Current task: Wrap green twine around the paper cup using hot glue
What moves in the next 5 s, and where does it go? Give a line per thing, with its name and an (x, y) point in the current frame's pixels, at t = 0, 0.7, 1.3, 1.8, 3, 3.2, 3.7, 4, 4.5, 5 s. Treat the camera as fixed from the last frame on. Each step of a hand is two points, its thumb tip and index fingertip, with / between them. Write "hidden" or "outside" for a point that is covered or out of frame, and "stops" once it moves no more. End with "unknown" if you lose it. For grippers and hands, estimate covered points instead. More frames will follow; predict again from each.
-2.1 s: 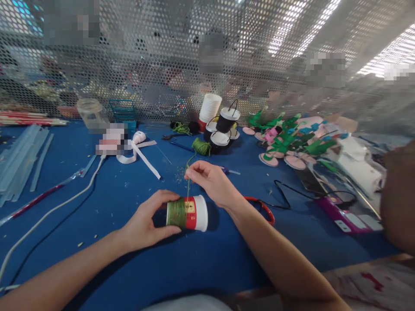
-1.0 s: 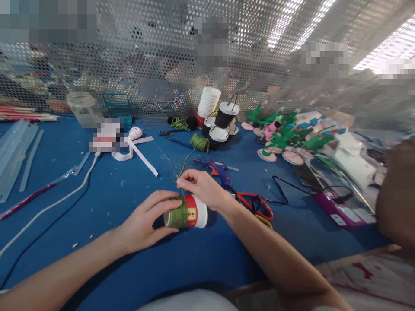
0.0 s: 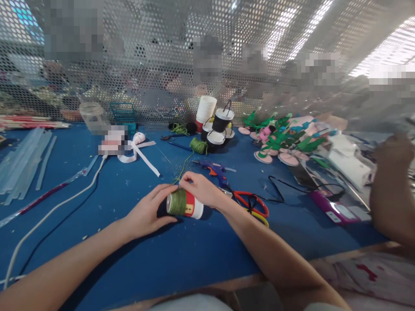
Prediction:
red and white paper cup wrapped in green twine: (185, 204) (183, 205) (186, 210) (185, 212) (179, 199) stops
blue hot glue gun: (213, 169) (213, 169) (213, 169) (213, 169) (218, 157) (219, 169) (217, 194) stops
left hand: (177, 216)/(178, 187) (177, 216)/(176, 194) (179, 222)/(186, 199) (179, 224)/(187, 200) (169, 208)/(177, 191) (169, 209)/(177, 190) (170, 209)/(176, 189) (170, 207)/(176, 187) (169, 208)/(176, 190) (168, 207)/(176, 191)
right hand: (179, 182)/(183, 187) (177, 183)/(180, 188) (176, 187)/(179, 191) (171, 187)/(173, 188) (217, 170)/(217, 168) (213, 184)/(208, 183) (212, 203)/(212, 203) (211, 206)/(211, 202) (211, 207)/(211, 207) (211, 206)/(208, 202)

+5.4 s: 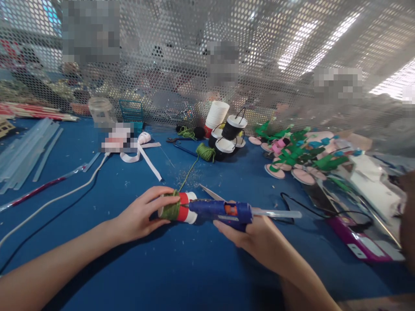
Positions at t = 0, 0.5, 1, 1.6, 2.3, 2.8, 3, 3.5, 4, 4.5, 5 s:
blue hot glue gun: (224, 211) (225, 211) (225, 209) (222, 206) (223, 214) (223, 218) (224, 217) (237, 179) (224, 180) (228, 185) (228, 185)
ball of green twine: (206, 153) (206, 153) (206, 153) (206, 153) (206, 153) (206, 153) (206, 153) (206, 153) (206, 153) (197, 149) (184, 137)
left hand: (167, 215)/(180, 200) (168, 215)/(180, 203) (169, 217)/(180, 208) (168, 217)/(180, 209) (168, 217)/(178, 200) (169, 217)/(176, 195) stops
right hand: (216, 221)/(213, 216) (217, 222)/(215, 219) (217, 218)/(217, 219) (218, 217)/(214, 219) (219, 221)/(216, 224) (221, 226)/(215, 230) (222, 228)/(214, 227) (226, 183)/(230, 189) (223, 167)/(228, 175) (194, 151)/(197, 147) (184, 147)/(187, 152)

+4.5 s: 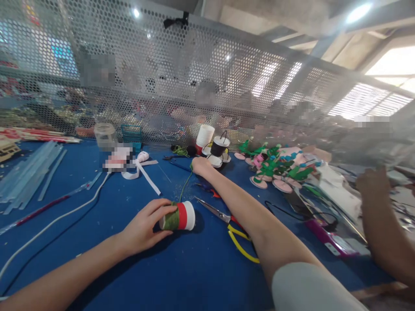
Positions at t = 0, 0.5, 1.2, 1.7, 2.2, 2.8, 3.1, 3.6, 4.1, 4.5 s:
red and white paper cup wrapped in green twine: (178, 217) (178, 215) (186, 227) (187, 225) (189, 225) (188, 225) (187, 224) (184, 223) (186, 225) (187, 227)
ball of green twine: (193, 165) (182, 156) (188, 159) stops
left hand: (168, 226)/(176, 209) (169, 225)/(176, 208) (176, 237)/(186, 221) (179, 239)/(183, 216) (179, 237)/(186, 221) (177, 234)/(186, 222) (175, 231)/(185, 221) (178, 234)/(178, 207) (178, 237)/(184, 216) (177, 238)/(188, 220)
right hand: (190, 168)/(193, 163) (182, 164)/(184, 168) (178, 202)/(181, 204) (184, 194)/(188, 198) (181, 201)/(186, 206) stops

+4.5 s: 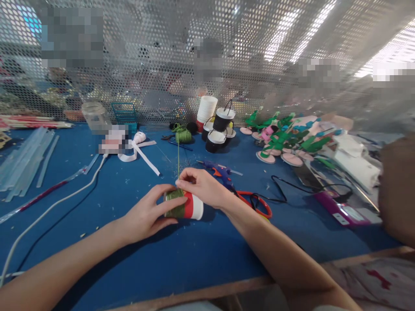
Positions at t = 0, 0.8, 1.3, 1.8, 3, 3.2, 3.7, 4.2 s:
red and white paper cup wrapped in green twine: (184, 206) (185, 210) (181, 202) stops
blue hot glue gun: (219, 170) (219, 170) (219, 170) (224, 160) (216, 187) (216, 188) (218, 191) (219, 194)
left hand: (175, 216)/(186, 200) (177, 221)/(185, 197) (171, 210)/(180, 193) (169, 209)/(180, 193) (170, 207)/(180, 196) (170, 208)/(180, 196) (171, 208)/(180, 195) (171, 208)/(179, 192)
right hand: (175, 182)/(181, 186) (170, 185)/(175, 187) (216, 158)/(219, 166) (223, 171)/(226, 171) (209, 201)/(227, 213) (209, 203)/(228, 214) (212, 206)/(229, 215) (213, 206)/(232, 220)

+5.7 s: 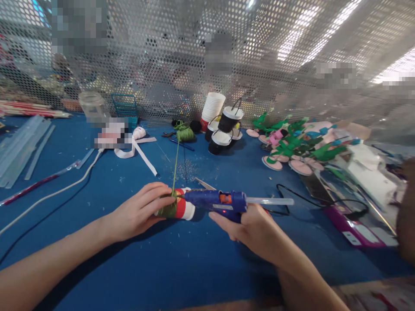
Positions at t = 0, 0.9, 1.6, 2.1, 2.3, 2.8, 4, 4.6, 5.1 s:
blue hot glue gun: (219, 200) (221, 201) (218, 198) (220, 203) (220, 205) (218, 208) (217, 192) (224, 166) (221, 176)
right hand: (212, 214)/(224, 223) (214, 213)/(229, 228) (215, 213)/(220, 221) (214, 213)/(215, 213) (215, 218)/(218, 220) (211, 221)/(218, 221) (208, 205)/(217, 213) (219, 168)/(222, 179) (180, 171)/(182, 186)

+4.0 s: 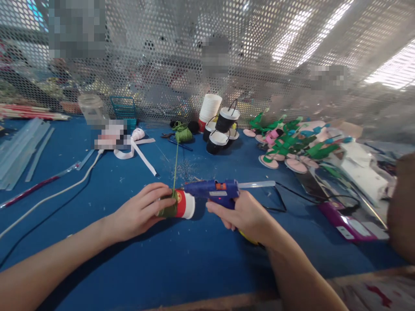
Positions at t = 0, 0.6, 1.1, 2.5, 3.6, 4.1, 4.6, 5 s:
red and white paper cup wrapped in green twine: (176, 205) (174, 203) (174, 204) (183, 214) (180, 212) (182, 216) stops
blue hot glue gun: (215, 190) (221, 165) (219, 174) stops
left hand: (165, 211)/(176, 203) (166, 210)/(175, 200) (165, 211)/(175, 204) (169, 220)/(180, 212) (174, 222)/(174, 198) (175, 228)/(178, 202) (171, 231)/(185, 208) (172, 229)/(182, 207)
right hand: (206, 203)/(215, 211) (217, 168)/(220, 178) (179, 171)/(181, 185) (174, 186)/(181, 193) (175, 188)/(183, 193) (175, 189)/(183, 195) (170, 194)/(177, 198) (165, 192)/(171, 196)

